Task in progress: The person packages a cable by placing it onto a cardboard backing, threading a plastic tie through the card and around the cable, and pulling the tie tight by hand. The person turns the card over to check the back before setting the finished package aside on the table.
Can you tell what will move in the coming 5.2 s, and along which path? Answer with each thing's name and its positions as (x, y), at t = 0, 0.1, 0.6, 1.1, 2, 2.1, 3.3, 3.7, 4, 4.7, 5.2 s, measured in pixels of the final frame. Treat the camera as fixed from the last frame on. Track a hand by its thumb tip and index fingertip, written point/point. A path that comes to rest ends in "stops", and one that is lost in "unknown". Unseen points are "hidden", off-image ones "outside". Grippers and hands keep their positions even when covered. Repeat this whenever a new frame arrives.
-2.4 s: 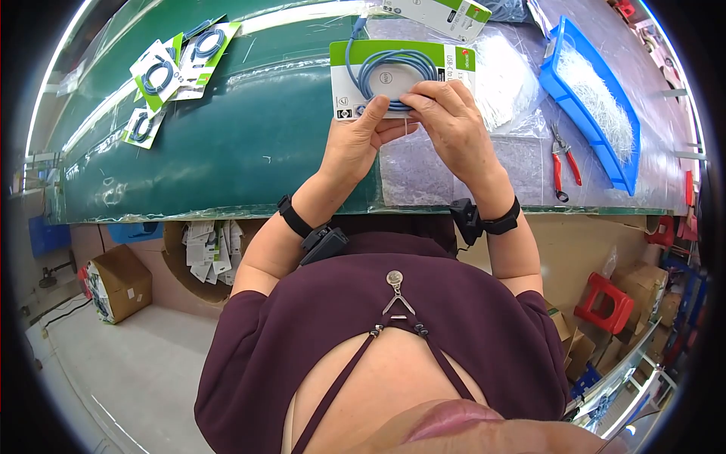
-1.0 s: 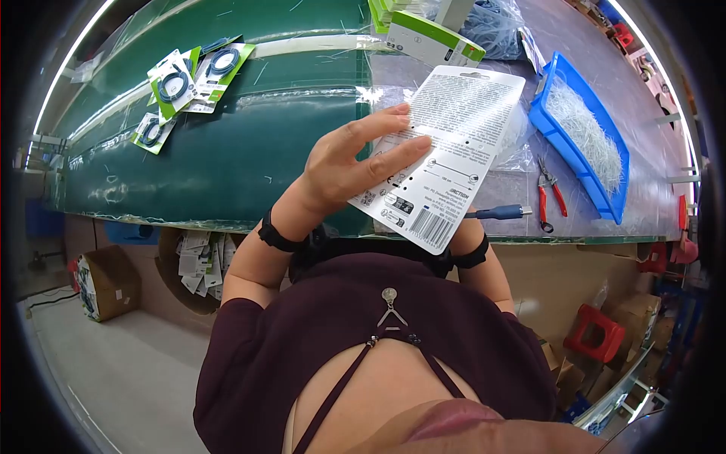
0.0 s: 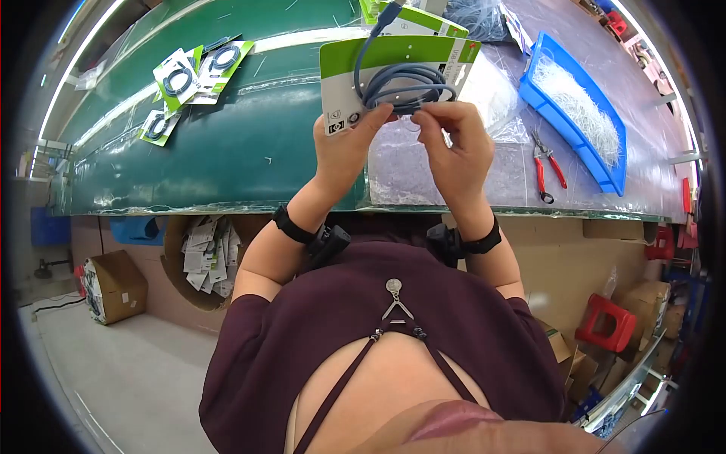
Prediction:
green and white backing card: (397, 82) (395, 84) (402, 83) (447, 78) (479, 70) (476, 71) (380, 66) (329, 51) (341, 51) (337, 51) (345, 54)
coiled blue USB cable: (405, 89) (404, 91) (409, 89) (453, 86) (484, 78) (481, 79) (368, 68) (322, 54) (340, 53) (340, 55) (346, 59)
white plastic zip tie: (411, 116) (410, 117) hidden hidden hidden hidden hidden (335, 93) (347, 102) (341, 92) (346, 93)
left hand: (388, 109)/(385, 100) (386, 108)/(383, 101) (390, 115)/(382, 105) (432, 106)/(424, 94) (467, 88)/(462, 76) (462, 90)/(458, 80) (344, 81)/(355, 70) (309, 72)/(323, 66) (322, 69)/(336, 65) (321, 71)/(325, 62) (328, 73)/(331, 64)
right hand: (421, 116)/(431, 105) (422, 118)/(427, 108) (423, 112)/(423, 103) (462, 104)/(466, 97) (496, 100)/(499, 95) (493, 100)/(497, 94) (391, 95)/(396, 68) (379, 103)/(384, 85) (357, 106)/(352, 99) (351, 97)/(345, 90) (355, 97)/(351, 90)

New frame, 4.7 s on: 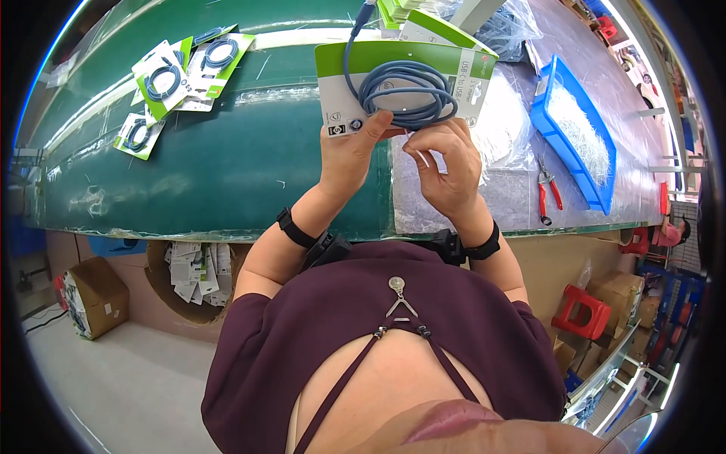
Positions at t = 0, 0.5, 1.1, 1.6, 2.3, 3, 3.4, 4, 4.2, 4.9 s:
green and white backing card: (404, 87) (408, 90) (404, 90) (400, 85) (398, 90) (400, 95) (398, 95) (401, 104) (406, 108) (415, 114)
coiled blue USB cable: (406, 93) (409, 96) (406, 95) (405, 91) (404, 96) (412, 105) (410, 103) (399, 105) (405, 110) (417, 114)
white plastic zip tie: (407, 141) (409, 140) (412, 119) (413, 111) (407, 113) (410, 121) (404, 121) (397, 137) stops
left hand: (385, 111)/(382, 95) (388, 112)/(385, 96) (388, 108)/(386, 96) (388, 105)/(385, 93) (387, 111)/(382, 97) (397, 123)/(390, 121) (393, 123)/(386, 124) (379, 120)/(384, 109) (386, 123)/(390, 110) (385, 116)/(396, 107)
right hand: (413, 145)/(418, 144) (416, 144)/(420, 143) (418, 128)/(426, 118) (431, 125)/(428, 113) (425, 127)/(421, 115) (421, 128)/(418, 117) (415, 121)/(415, 113) (410, 124)/(415, 101) (398, 133)/(405, 107) (410, 134)/(418, 115)

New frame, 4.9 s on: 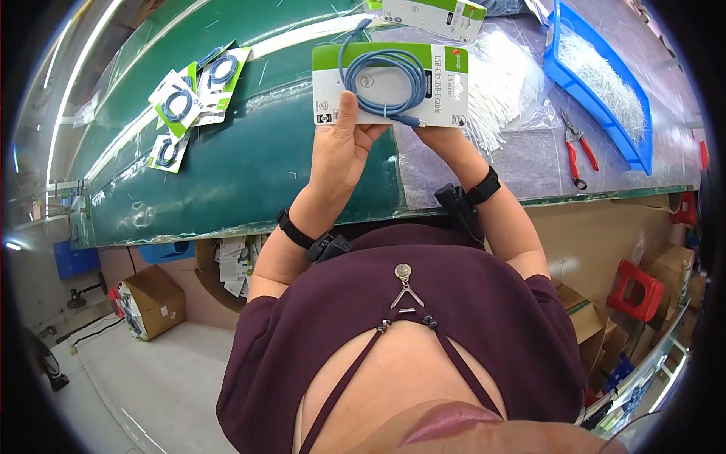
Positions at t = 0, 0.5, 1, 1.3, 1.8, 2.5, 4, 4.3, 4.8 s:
green and white backing card: (390, 84) (393, 89) (388, 83) (375, 86) (370, 88) (381, 126) (374, 94) (357, 93) (377, 93)
coiled blue USB cable: (385, 83) (384, 86) (377, 79) (374, 86) (366, 86) (384, 132) (376, 92) (353, 90) (374, 93)
white plastic zip tie: (386, 110) (387, 113) (384, 106) (379, 108) (369, 114) (403, 147) hidden (346, 72) (369, 73)
left hand: (347, 93)/(365, 82) (333, 96)/(366, 87) (333, 94)/(360, 85) (338, 97)/(356, 88) (361, 114)/(361, 102) (330, 116)/(355, 106) (358, 109)/(359, 97) (334, 110)/(333, 100) (352, 109)/(355, 102)
right hand: (397, 106)/(399, 85) (405, 106)/(401, 90) (411, 101)/(409, 83) (405, 115)/(399, 94) (377, 124)/(372, 112) (416, 84)/(407, 61) (432, 132)/(431, 122) (469, 112)/(473, 108) (469, 108)/(473, 107)

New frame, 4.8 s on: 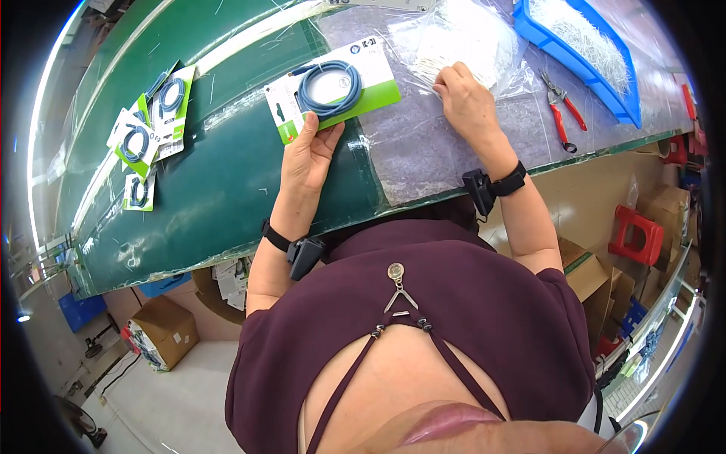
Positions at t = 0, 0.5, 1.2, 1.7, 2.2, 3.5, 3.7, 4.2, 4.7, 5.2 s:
green and white backing card: (332, 89) (355, 54) (312, 50) (323, 50) (369, 58) (351, 78) (344, 78) (381, 127) (415, 126) (423, 140)
coiled blue USB cable: (329, 89) (337, 66) (321, 68) (309, 70) (357, 64) (367, 71) (359, 74) (428, 118) (446, 155) hidden
white plastic zip tie: (319, 68) hidden hidden hidden (345, 39) (352, 41) (344, 44) (365, 19) (390, 28) (435, 65)
white plastic zip tie: (434, 89) (386, 89) (355, 92) (353, 99) (356, 108) (384, 109) (380, 106) (375, 74) (378, 66) hidden
left hand: (308, 112)/(310, 102) (310, 93)/(331, 92) (308, 99)/(318, 99) (305, 99)/(326, 100) (331, 96)/(359, 88) (346, 113)/(351, 88) (347, 115)/(346, 89) (368, 137)/(361, 109) (386, 149)/(374, 115) (386, 164)/(372, 126)
right hand: (439, 86)/(443, 84) (408, 92)/(408, 87) (384, 90)/(381, 86) (377, 96)/(374, 93) (393, 91)/(389, 72) (404, 105)/(383, 93) (404, 113)/(386, 102) (398, 125)/(389, 119) (406, 126)/(400, 104) (385, 121)/(367, 106)

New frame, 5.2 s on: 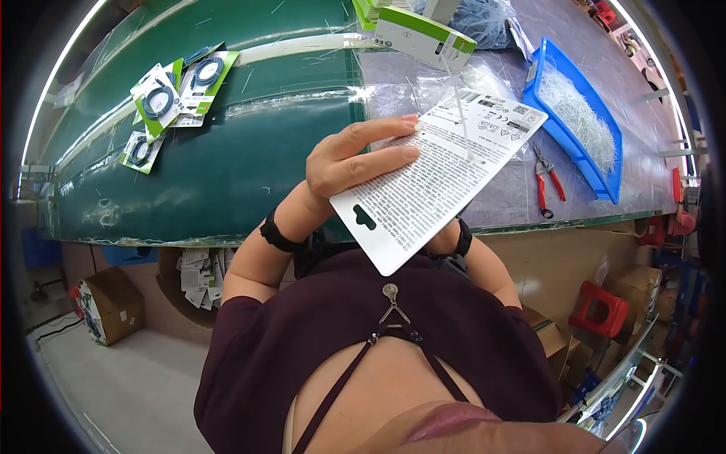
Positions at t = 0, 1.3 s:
green and white backing card: (438, 170) (404, 95)
white plastic zip tie: (462, 117) (426, 75)
left hand: (409, 180)/(412, 145) (398, 135)/(390, 103)
right hand: (410, 150)/(396, 136) (454, 143)/(466, 131)

